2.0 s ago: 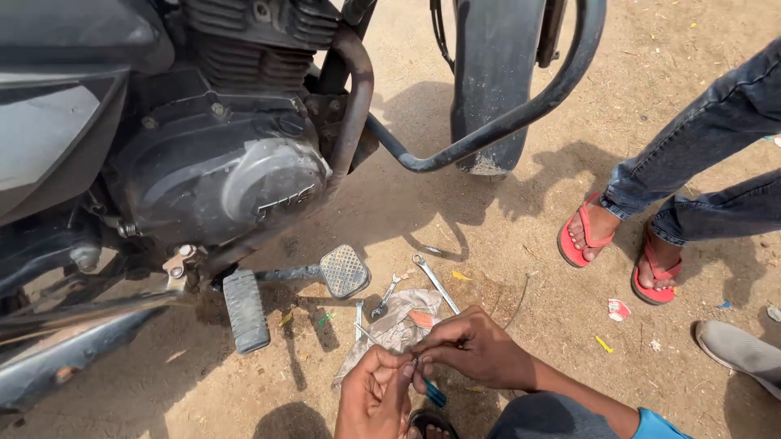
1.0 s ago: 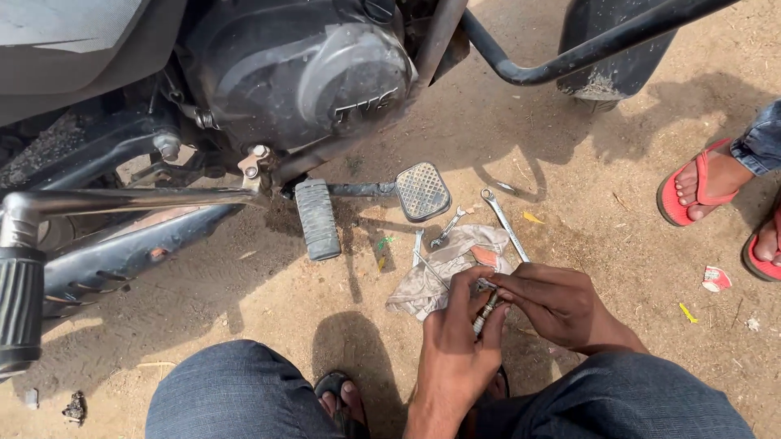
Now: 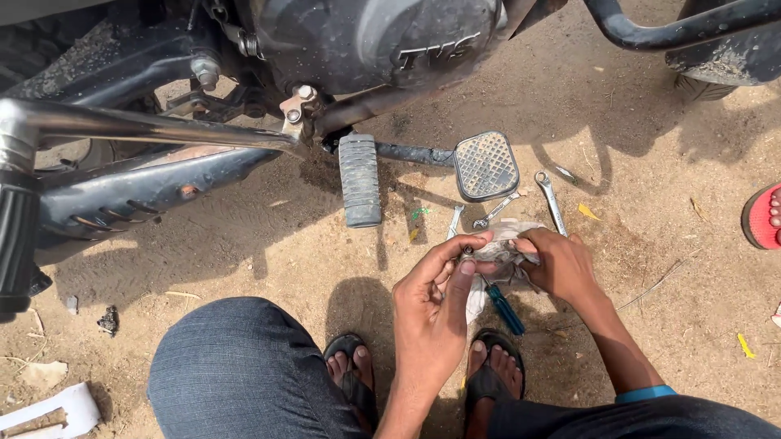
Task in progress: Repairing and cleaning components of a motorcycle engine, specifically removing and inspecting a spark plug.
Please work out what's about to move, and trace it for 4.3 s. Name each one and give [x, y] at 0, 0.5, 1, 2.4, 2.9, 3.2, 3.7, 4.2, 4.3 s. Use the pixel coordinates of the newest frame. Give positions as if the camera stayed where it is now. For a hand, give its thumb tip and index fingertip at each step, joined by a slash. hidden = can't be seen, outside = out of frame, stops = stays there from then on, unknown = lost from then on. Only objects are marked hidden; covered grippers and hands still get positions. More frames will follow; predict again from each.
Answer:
spark plug: [467, 255] [476, 248] [627, 330] hidden hidden hidden hidden hidden hidden
dirty white rag: [504, 254] [660, 283] outside [563, 341] [545, 390] [528, 438] outside outside outside
left hand: [473, 264]/[484, 245] [482, 256]/[499, 251] [609, 304]/[632, 299] [445, 250]/[477, 234] unknown
right hand: [523, 269]/[523, 236] [708, 273]/[702, 260] [765, 274]/[743, 256] [687, 295]/[655, 302] unknown

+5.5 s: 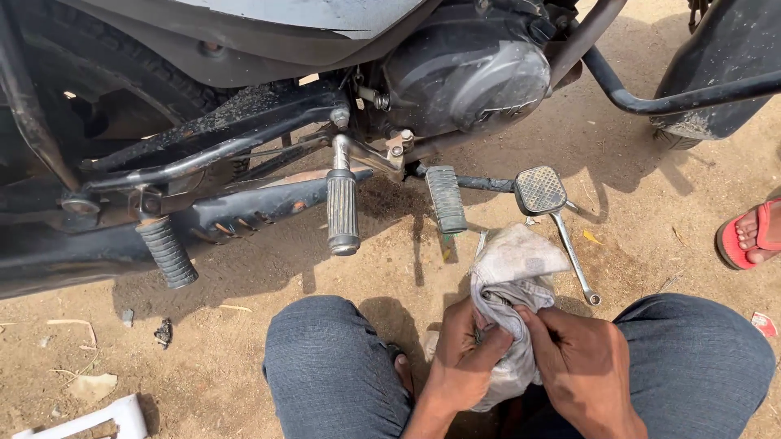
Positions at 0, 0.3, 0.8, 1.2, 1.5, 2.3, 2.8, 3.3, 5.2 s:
spark plug: hidden hidden hidden hidden hidden [563, 358] outside [583, 260] [439, 143]
dirty white rag: [510, 305] [511, 310] [497, 299] [476, 302] [474, 283] [516, 304] [508, 298] [478, 289] [443, 326]
left hand: [517, 338]/[519, 321] [495, 304]/[510, 322] [527, 334]/[526, 316] [491, 304]/[494, 312] [496, 321]/[487, 285] [561, 325]/[548, 306] [528, 275]/[525, 269] [514, 291]/[502, 253] [442, 157]/[435, 131]
right hand: [515, 311]/[532, 332] [532, 321]/[543, 305] [537, 318]/[542, 295] [516, 343]/[504, 297] [519, 331]/[499, 289] [587, 350]/[544, 324] outside [569, 255]/[571, 253] unknown

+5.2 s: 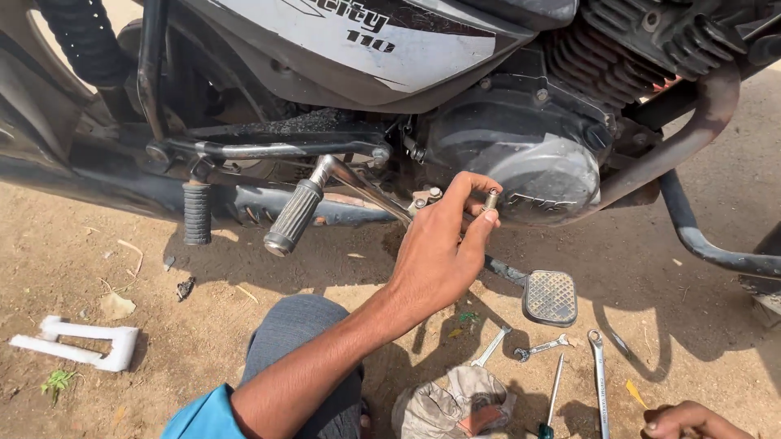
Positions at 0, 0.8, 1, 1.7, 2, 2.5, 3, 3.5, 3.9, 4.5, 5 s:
spark plug: [491, 201] [321, 136] [325, 131] [335, 115] [332, 115] [330, 118] [331, 119] [329, 119] [332, 122] [309, 126] [290, 140]
left hand: [489, 214]/[491, 189] [323, 144]/[322, 131] [326, 135]/[328, 125] [324, 132]/[333, 130] [323, 127]/[331, 116] [322, 128]/[330, 119] [324, 130]/[331, 120] [323, 129]/[329, 121] [326, 131]/[332, 130] [306, 128]/[314, 126] [289, 143]/[301, 129]

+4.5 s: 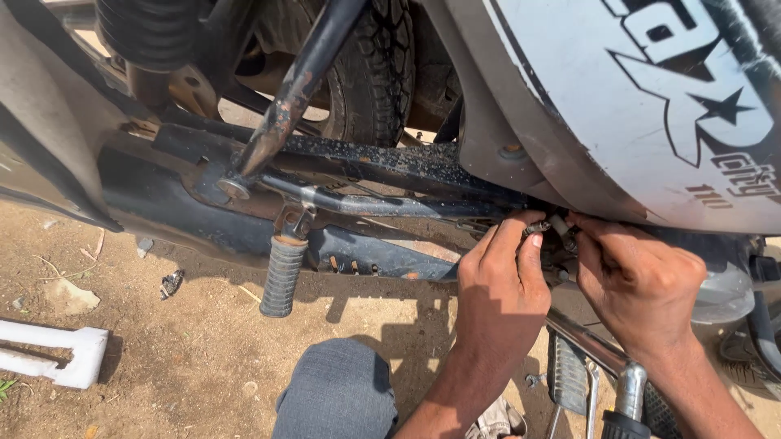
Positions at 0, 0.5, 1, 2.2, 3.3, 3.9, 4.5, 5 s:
spark plug: [536, 228] [538, 263] [551, 254] [520, 253] [532, 272] outside outside outside
left hand: [538, 234]/[539, 227] [544, 273]/[552, 249] [552, 265]/[558, 250] [520, 265]/[520, 249] [535, 282]/[537, 260] outside outside outside
right hand: [586, 232]/[584, 224] [581, 236]/[584, 221] [584, 246]/[583, 242] [565, 235]/[593, 270] [580, 282]/[580, 231] outside outside outside

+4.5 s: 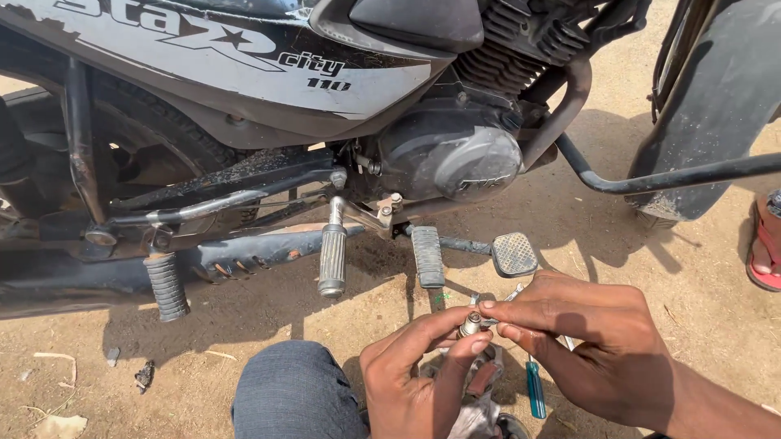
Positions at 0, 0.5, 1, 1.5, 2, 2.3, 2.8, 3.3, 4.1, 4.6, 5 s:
spark plug: [471, 323] [475, 322] [460, 316] [462, 306] [502, 298] [518, 274] [513, 288] [505, 264] [497, 245] [499, 256] [502, 265]
thin metal wire: hidden hidden hidden hidden [644, 228] [633, 220] [616, 209] [670, 223] hidden hidden hidden
left hand: [486, 336]/[475, 311] [482, 331]/[468, 306] [469, 325]/[457, 305] [468, 313]/[451, 292] [508, 331]/[485, 280] [523, 304]/[512, 266] [512, 298]/[515, 282] [506, 281]/[495, 255] [497, 266]/[485, 236] [492, 265]/[497, 252] [485, 252]/[487, 255]
right hand: [511, 332]/[492, 303] [490, 310]/[476, 288] [480, 307]/[464, 284] [489, 301]/[471, 286] [526, 305]/[515, 278] [545, 277]/[536, 253] [534, 273]/[526, 237] [523, 281]/[517, 237] [519, 259]/[506, 228] [543, 236]/[538, 208] [528, 251]/[523, 223]

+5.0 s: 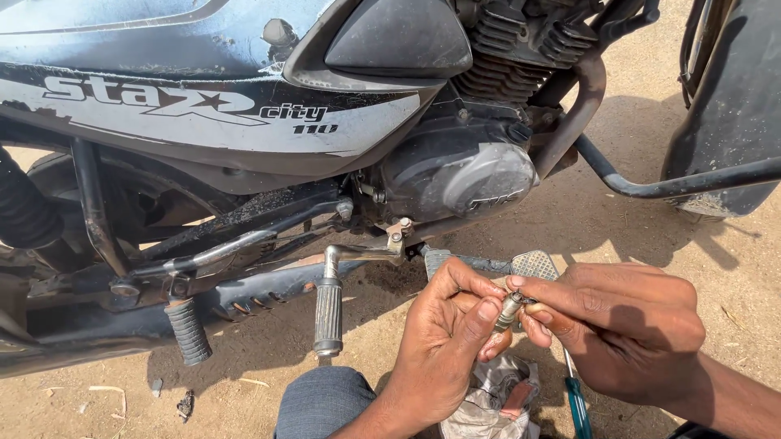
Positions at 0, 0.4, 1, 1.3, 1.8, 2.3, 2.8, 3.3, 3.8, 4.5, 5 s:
spark plug: [508, 312] [517, 306] [520, 319] [500, 324] [486, 319] [501, 321] [493, 328] [513, 320] [504, 312] [503, 314] [501, 324]
thin metal wire: hidden [661, 233] hidden hidden hidden hidden hidden [665, 249] [662, 237] hidden hidden
left hand: [487, 299]/[492, 300] [495, 312]/[492, 308] [507, 327]/[509, 327] [512, 341]/[508, 323] [516, 325]/[499, 297] [523, 326]/[516, 308] [513, 331]/[477, 268] [516, 342]/[489, 259] [499, 312]/[490, 280] [508, 320]/[504, 259] [502, 327]/[481, 244]
right hand: [533, 299]/[524, 272] [531, 316]/[524, 277] [549, 326]/[537, 296] [549, 329]/[530, 294] [543, 309]/[531, 271] [543, 305]/[530, 267] [547, 310]/[528, 276] [545, 328]/[520, 290] [556, 296]/[542, 261] [540, 313]/[524, 282] [535, 317]/[517, 289]

